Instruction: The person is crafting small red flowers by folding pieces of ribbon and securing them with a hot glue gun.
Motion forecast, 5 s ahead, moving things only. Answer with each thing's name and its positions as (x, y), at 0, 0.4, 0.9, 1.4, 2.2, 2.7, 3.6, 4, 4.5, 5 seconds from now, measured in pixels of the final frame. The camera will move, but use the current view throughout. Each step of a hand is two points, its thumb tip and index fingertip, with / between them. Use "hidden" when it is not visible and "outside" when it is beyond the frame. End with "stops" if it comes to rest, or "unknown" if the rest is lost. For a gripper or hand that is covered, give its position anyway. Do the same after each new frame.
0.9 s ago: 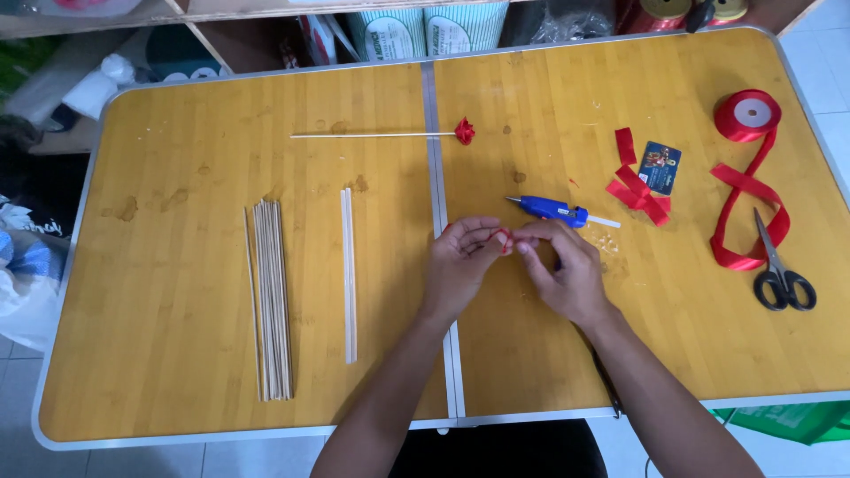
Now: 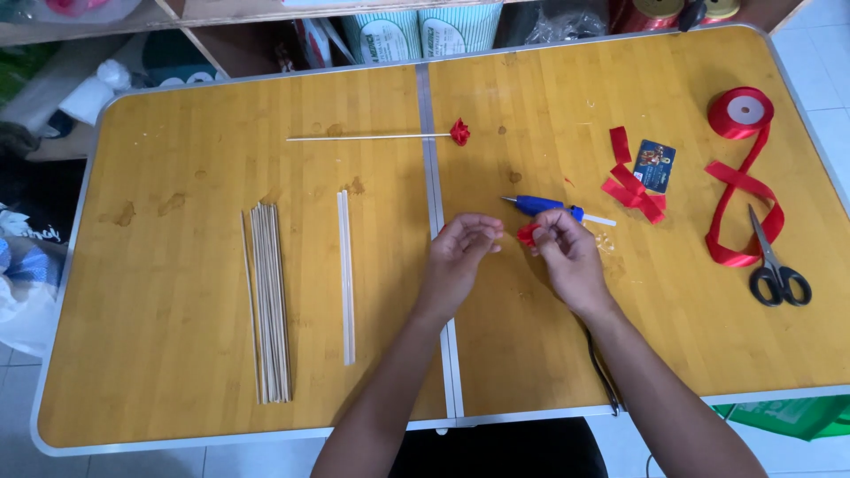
folded red ribbon petal: (527, 234) (534, 237) (525, 243) (491, 226) (459, 271) stops
red ribbon rose on a wooden stick: (458, 133) (458, 133) (458, 133) (458, 133) (458, 133) (463, 129) (557, 306) (561, 308) stops
left hand: (492, 234)/(496, 223) (475, 222)/(496, 231) (525, 261)/(518, 230) (498, 238)/(488, 221) (463, 280)/(464, 272) (418, 138)/(421, 115) (541, 275)/(562, 271) (529, 294)/(560, 293) (543, 313)/(551, 295) (551, 341)/(538, 299)
right hand: (537, 232)/(532, 231) (541, 235)/(532, 233) (533, 238)/(527, 236) (520, 237)/(517, 228) (550, 219)/(551, 209) (555, 209)/(556, 202) (521, 281)/(536, 218) (525, 284)/(525, 269) (532, 290)/(524, 283) (527, 287)/(516, 271)

